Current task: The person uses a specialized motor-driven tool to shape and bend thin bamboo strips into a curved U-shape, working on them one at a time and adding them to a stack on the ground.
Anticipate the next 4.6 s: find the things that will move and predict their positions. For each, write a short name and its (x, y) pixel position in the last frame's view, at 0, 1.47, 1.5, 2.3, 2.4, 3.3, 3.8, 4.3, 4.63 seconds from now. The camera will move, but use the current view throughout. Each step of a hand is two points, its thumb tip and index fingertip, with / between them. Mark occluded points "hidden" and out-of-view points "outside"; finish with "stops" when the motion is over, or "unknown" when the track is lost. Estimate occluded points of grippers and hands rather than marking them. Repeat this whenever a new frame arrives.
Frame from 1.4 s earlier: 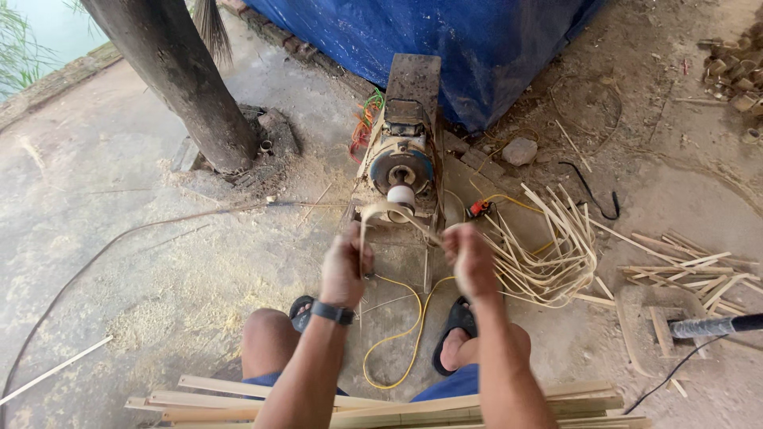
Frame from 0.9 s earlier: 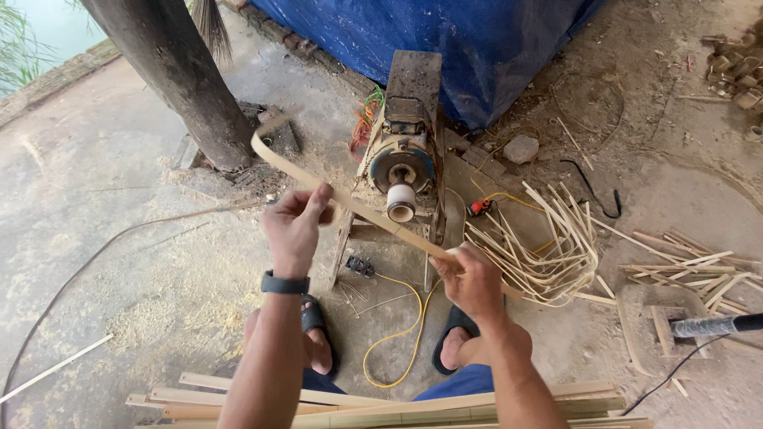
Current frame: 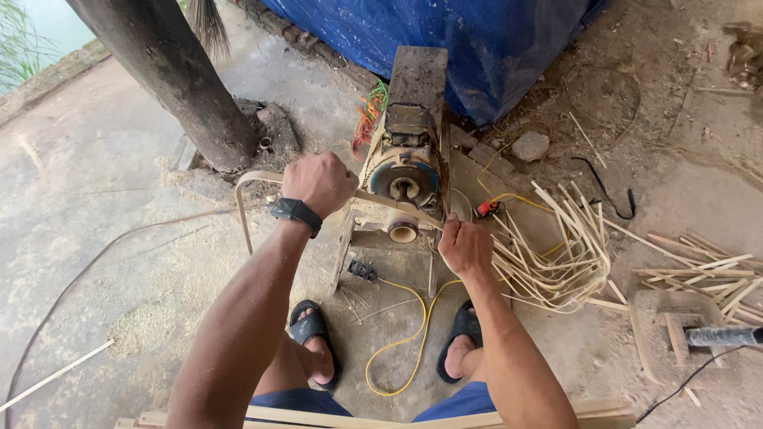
thin pale bamboo strip: (346, 191) (360, 230) (360, 231) (381, 235) (382, 221) (441, 215) hidden hidden hidden
left hand: (342, 173)/(332, 187) (364, 212)/(367, 233) (365, 212)/(368, 234) (314, 240)/(330, 245) (294, 246)/(314, 251) (313, 261)/(323, 248) outside outside/(378, 422) outside
right hand: (451, 215)/(452, 245) (399, 244)/(397, 260) (399, 244)/(397, 261) (458, 265)/(444, 292) (474, 264)/(457, 293) (494, 303)/(481, 298) (555, 300)/(542, 302) (458, 416)/(461, 397) outside

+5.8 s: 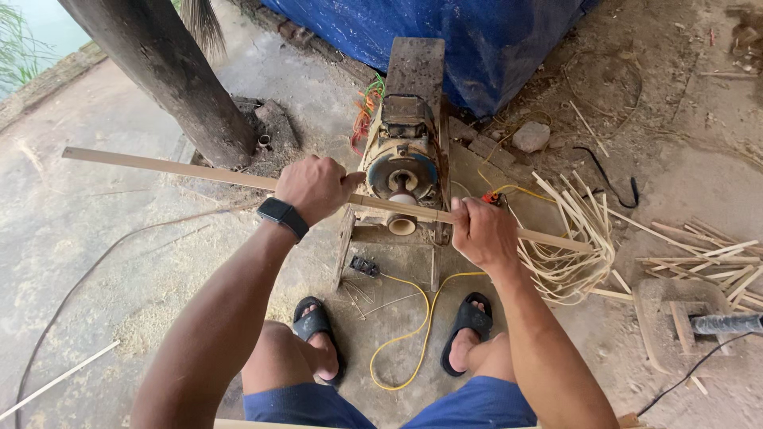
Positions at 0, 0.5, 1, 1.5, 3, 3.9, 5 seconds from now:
thin tan bamboo strip: (340, 195) (305, 178) (280, 179) (273, 191) (362, 265) (322, 209) (332, 188)
left hand: (360, 175)/(333, 195) (350, 166)/(327, 181) (333, 168)/(326, 184) (351, 177)/(342, 186) (355, 240)/(363, 256) (260, 180)/(264, 179) (332, 166)/(327, 179)
right hand: (456, 202)/(464, 223) (448, 195)/(455, 230) (443, 211)/(441, 243) (421, 232)/(410, 247) (450, 241)/(429, 257) (423, 254)/(428, 263) (440, 217)/(436, 245)

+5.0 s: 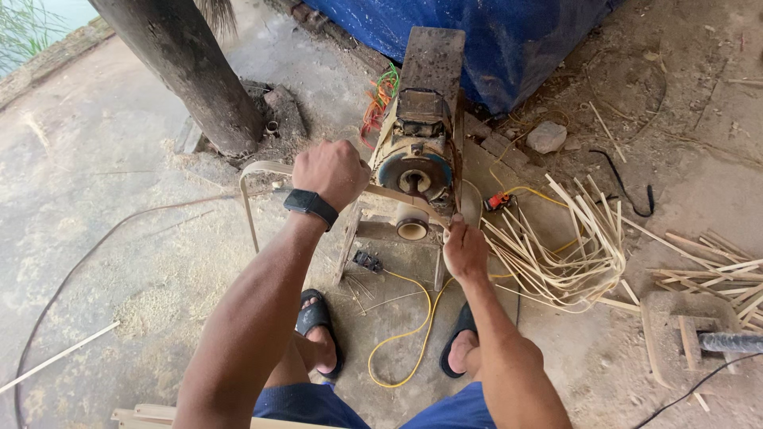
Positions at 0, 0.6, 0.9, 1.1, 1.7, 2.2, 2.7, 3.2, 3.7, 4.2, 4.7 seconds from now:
thin tan bamboo strip: (346, 184) (339, 191) (352, 212) (364, 219) (370, 258) (397, 179) (464, 170) hidden hidden hidden hidden
left hand: (348, 161)/(342, 175) (368, 169)/(358, 182) (369, 186)/(366, 203) (374, 195)/(376, 217) (366, 223)/(377, 241) (307, 246)/(316, 233) (344, 246)/(333, 220) outside/(381, 428) outside outside/(382, 422) (370, 413)/(371, 410)
right hand: (456, 218)/(449, 246) (406, 233)/(404, 252) (407, 229)/(403, 250) (409, 229)/(407, 248) (439, 260)/(421, 280) (488, 261)/(460, 271) (507, 276)/(489, 270) (563, 296)/(550, 295) (464, 402)/(464, 384) outside (478, 428)/(474, 420)

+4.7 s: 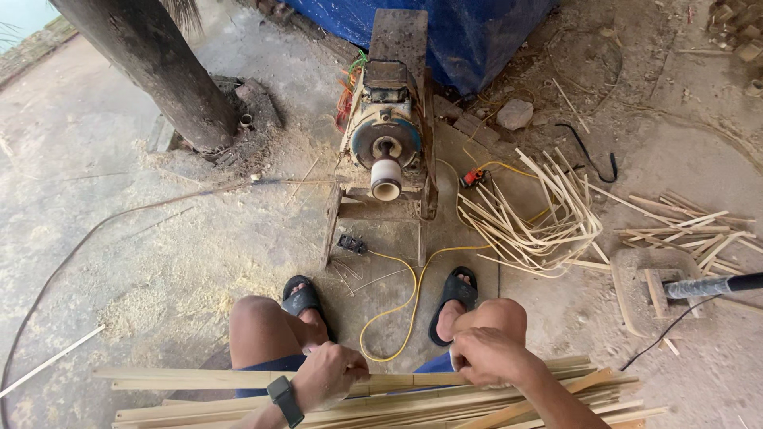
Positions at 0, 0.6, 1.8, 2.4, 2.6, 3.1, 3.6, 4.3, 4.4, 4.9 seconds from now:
thin greenish bamboo strip: (364, 381) (370, 372) (293, 148) (269, 146) (267, 152) (287, 197) (352, 238) (323, 215) (319, 201) (348, 167)
thin straight bamboo strip: (352, 386) (356, 381) (360, 368) stops
left hand: (363, 374)/(364, 371) (362, 379)/(361, 370) (354, 133)/(330, 155) (331, 132)/(325, 148) (336, 134)/(332, 153) (352, 158)/(352, 176) (364, 193)/(371, 198) (260, 176)/(280, 189) (244, 172)/(262, 180) (341, 140)/(325, 161)
right hand: (465, 377)/(461, 371) (457, 378)/(454, 367) (448, 167)/(459, 202) (433, 184)/(433, 213) (423, 197)/(421, 220) (393, 198)/(390, 219) (406, 207)/(397, 230) (410, 256)/(414, 237) (409, 248)/(415, 242) (439, 168)/(452, 199)

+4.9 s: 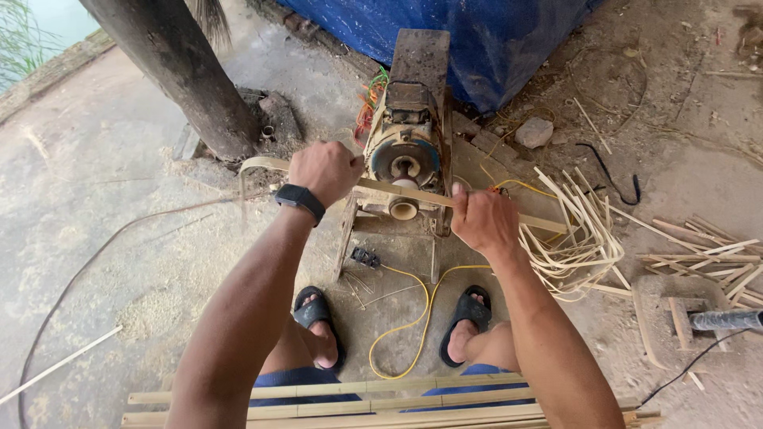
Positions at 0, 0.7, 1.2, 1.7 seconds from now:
thin greenish bamboo strip: (364, 182) (349, 171) (350, 185) (364, 211)
left hand: (357, 156)/(341, 176) (359, 151)/(354, 160) (373, 163)/(366, 180) (377, 188)/(382, 202)
right hand: (455, 186)/(467, 218) (445, 201)/(439, 228) (408, 214)/(404, 237) (410, 218)/(407, 234)

